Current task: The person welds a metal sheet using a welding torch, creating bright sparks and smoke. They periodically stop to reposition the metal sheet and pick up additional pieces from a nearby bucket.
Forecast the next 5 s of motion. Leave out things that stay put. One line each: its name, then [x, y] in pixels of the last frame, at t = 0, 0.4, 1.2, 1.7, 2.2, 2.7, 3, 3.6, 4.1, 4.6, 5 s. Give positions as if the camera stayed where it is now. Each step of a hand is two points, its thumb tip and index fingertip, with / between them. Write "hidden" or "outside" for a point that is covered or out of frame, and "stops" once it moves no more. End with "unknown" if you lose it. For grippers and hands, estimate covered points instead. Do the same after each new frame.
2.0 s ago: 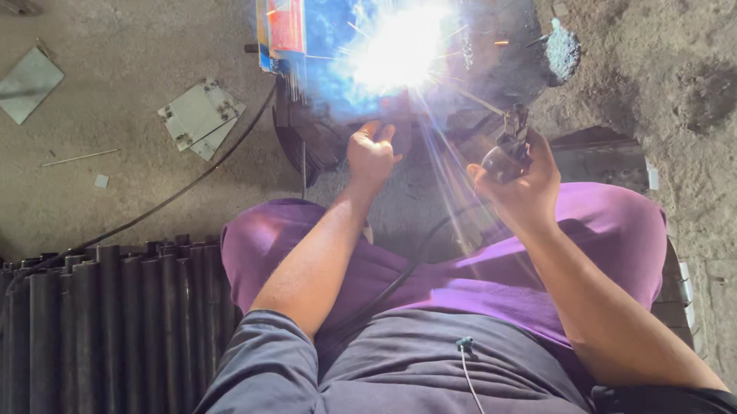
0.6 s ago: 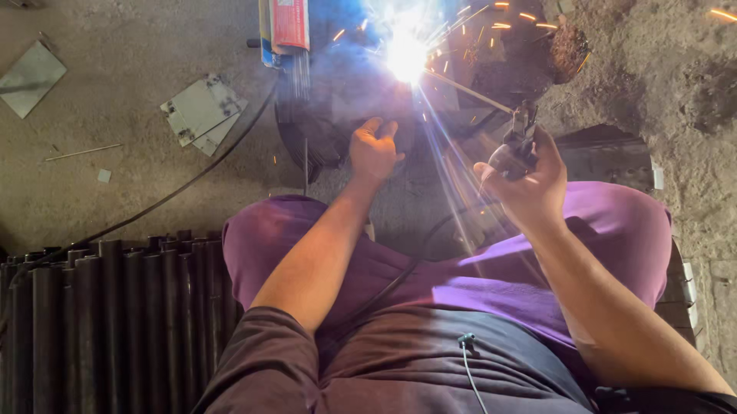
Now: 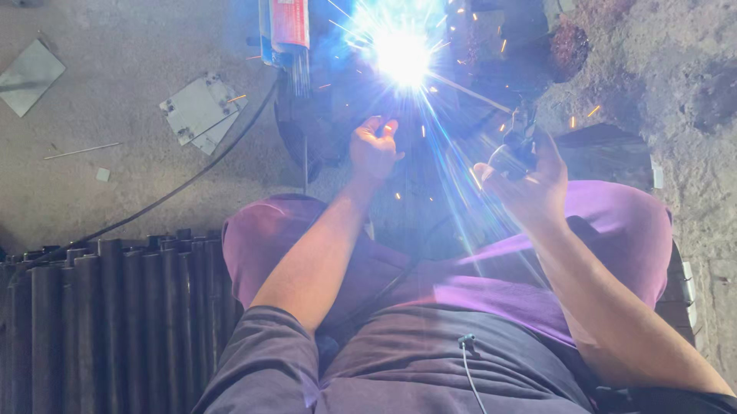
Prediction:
welding torch (electrode holder with rod): [515, 152] [521, 142] [357, 226] [353, 221] [347, 213] [349, 213] [349, 212] [350, 204] [352, 200] [353, 197] [488, 123]
metal sheet with bent bracket: [397, 63] [390, 58] [397, 54] [403, 50] [404, 47] [412, 44] [409, 44] [418, 36] [417, 38] [411, 47] [406, 54]
left hand: [392, 126]/[387, 118] [392, 130]/[395, 133] [410, 146]/[406, 158] [414, 143]/[407, 154] [411, 137]/[410, 156] [419, 137]/[408, 160] [418, 135]/[414, 160] [424, 130]/[416, 144] [425, 132]/[414, 152] [417, 133]/[408, 158] [411, 141]/[395, 166]
right hand: [483, 167]/[508, 133] [494, 162]/[511, 140] [362, 257]/[365, 207] [355, 249]/[359, 202] [358, 239]/[354, 193] [356, 240]/[355, 191] [356, 239]/[358, 188] [368, 236]/[358, 187] [354, 229]/[358, 180] [355, 225]/[357, 173] [476, 137]/[486, 132]

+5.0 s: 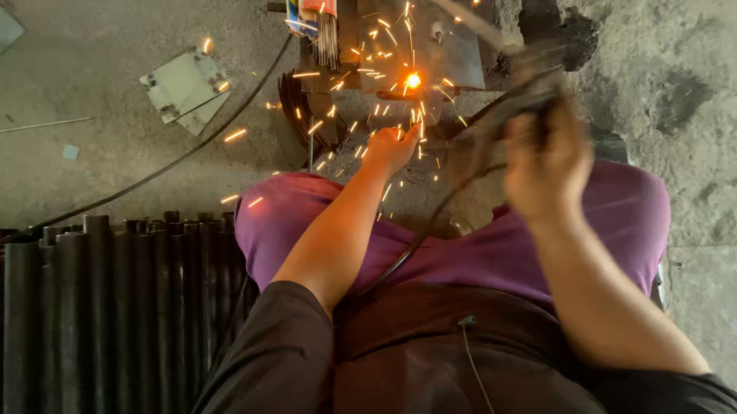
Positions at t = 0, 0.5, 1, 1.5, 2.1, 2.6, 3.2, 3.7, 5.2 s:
welding torch (electrode holder with rod): [527, 101] [559, 138] [560, 140] [562, 137] [563, 135] [565, 132] [569, 132] [562, 129] [372, 130]
metal sheet with bent bracket: [420, 40] [428, 40] [435, 38] [444, 38] [439, 39] [436, 39] [434, 39] [424, 35] [390, 40]
left hand: [418, 128]/[399, 152] [421, 137]/[395, 151] [418, 135]/[394, 142] [423, 132]/[402, 139] [418, 129]/[395, 140] [417, 127]/[394, 138] [415, 126]/[390, 137] [406, 131]/[384, 150] unknown
right hand: [517, 113]/[522, 111] [527, 154]/[555, 139] [530, 155]/[550, 134] [535, 153]/[551, 136] [536, 149]/[548, 132] [536, 146]/[552, 125] [543, 145]/[559, 118] [534, 144]/[550, 128] [374, 157]/[376, 109]

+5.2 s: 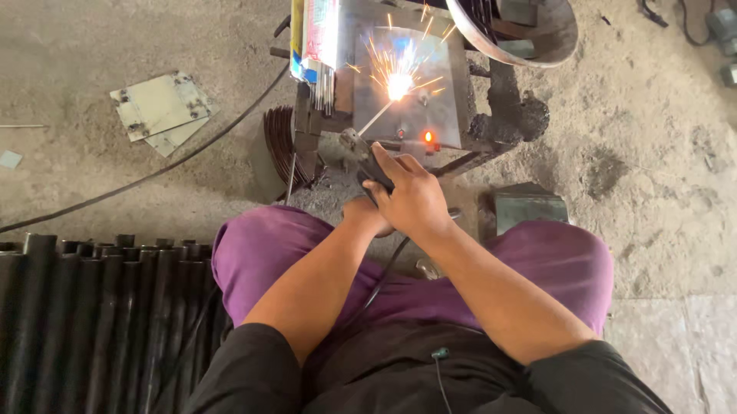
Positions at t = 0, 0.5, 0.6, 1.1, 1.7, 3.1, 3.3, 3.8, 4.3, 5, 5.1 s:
welding torch (electrode holder with rod): [368, 161] [370, 160] [368, 159] [371, 159] [369, 159] [373, 181] [372, 178] [371, 171] [374, 166] stops
right hand: [367, 185]/[375, 143] [367, 185]/[376, 143] [365, 183]/[373, 140] [369, 186]/[377, 141] [367, 181]/[376, 138] [374, 201]/[380, 159] [371, 200]/[377, 157] [372, 193]/[378, 150] [376, 193]/[383, 148] stops

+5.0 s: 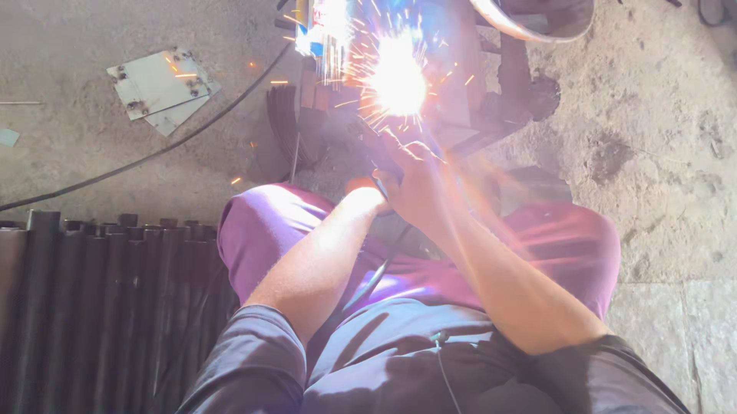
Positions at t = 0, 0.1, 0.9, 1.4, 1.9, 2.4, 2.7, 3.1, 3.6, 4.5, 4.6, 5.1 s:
welding torch (electrode holder with rod): [380, 151] [380, 149] [375, 154] [385, 145] [498, 148] [490, 147] [478, 152] [480, 152] [483, 152] [491, 149] stops
left hand: [396, 202]/[389, 189] [395, 203]/[388, 190] [392, 199]/[387, 183] [400, 184]/[395, 157] [390, 181]/[383, 165] [383, 183]/[376, 165] [383, 180]/[376, 164] [380, 179]/[372, 164] [381, 181]/[373, 163] [375, 181]/[366, 160] [375, 181]/[367, 160] [379, 176]/[372, 157]
right hand: [381, 177]/[385, 133] [383, 177]/[384, 133] [378, 177]/[385, 134] [404, 155]/[417, 123] [471, 157]/[483, 153] [466, 155]/[484, 138] [452, 164]/[493, 128] [489, 156]/[503, 134] [462, 165]/[477, 148] [470, 156]/[482, 138] [471, 155]/[484, 137] [470, 153]/[478, 141]

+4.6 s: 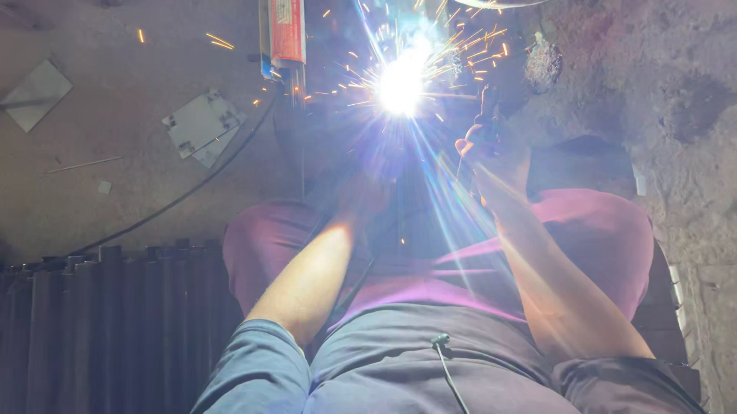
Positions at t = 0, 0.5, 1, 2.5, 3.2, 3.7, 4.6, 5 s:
welding torch (electrode holder with rod): [484, 130] [482, 128] [467, 132] [496, 136] [486, 94] [463, 95] [464, 101] [458, 101]
metal sheet with bent bracket: [381, 67] [381, 67] [381, 67] [368, 67] [392, 80] [392, 86] [394, 79] [393, 79]
left hand: [392, 184]/[383, 165] [392, 179]/[383, 161] [392, 180]/[382, 161] [357, 147]/[382, 153] [315, 119]/[331, 141] [320, 132]/[326, 136] [312, 138]/[321, 134] [320, 136]/[325, 141]
right hand: [462, 144]/[472, 121] [458, 142]/[465, 128] [443, 151]/[457, 137] [520, 107]/[493, 119] [472, 122]/[489, 87] [444, 130]/[471, 86] [448, 124]/[463, 94] [447, 130]/[464, 94]

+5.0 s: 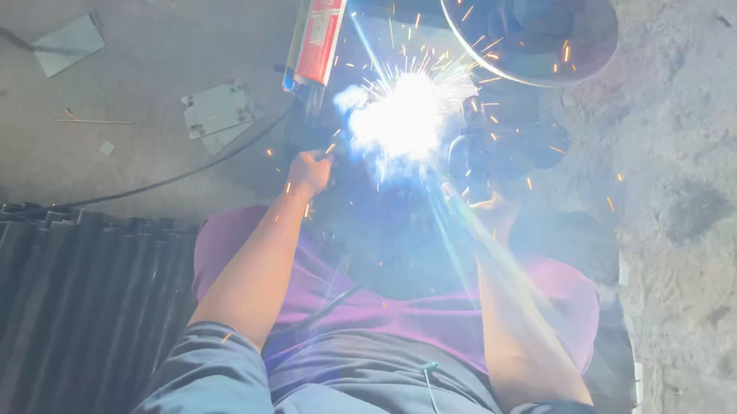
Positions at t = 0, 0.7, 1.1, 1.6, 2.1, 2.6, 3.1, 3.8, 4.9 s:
welding torch (electrode holder with rod): [472, 161] [470, 155] [475, 151] [479, 150] [513, 147] [640, 257] [597, 351] hidden [491, 258]
metal sheet with bent bracket: [415, 122] [414, 121] [414, 119] [414, 117] [419, 117] [429, 126] [434, 131] [559, 194] [633, 292]
left hand: [331, 156]/[335, 162] [329, 155]/[336, 157] [331, 152]/[335, 150] [329, 153]/[332, 151] [335, 160]/[338, 165] [378, 307]/[382, 294] [348, 149]/[357, 160] [492, 93]/[485, 92] [300, 117]/[314, 138]
right hand: [455, 186]/[479, 156] [445, 181]/[476, 146] [449, 180]/[472, 148] [453, 180]/[482, 149] [496, 167]/[527, 144] [682, 259]/[639, 245] [614, 346]/[593, 342] [616, 247]/[570, 236] [656, 307]/[634, 297]

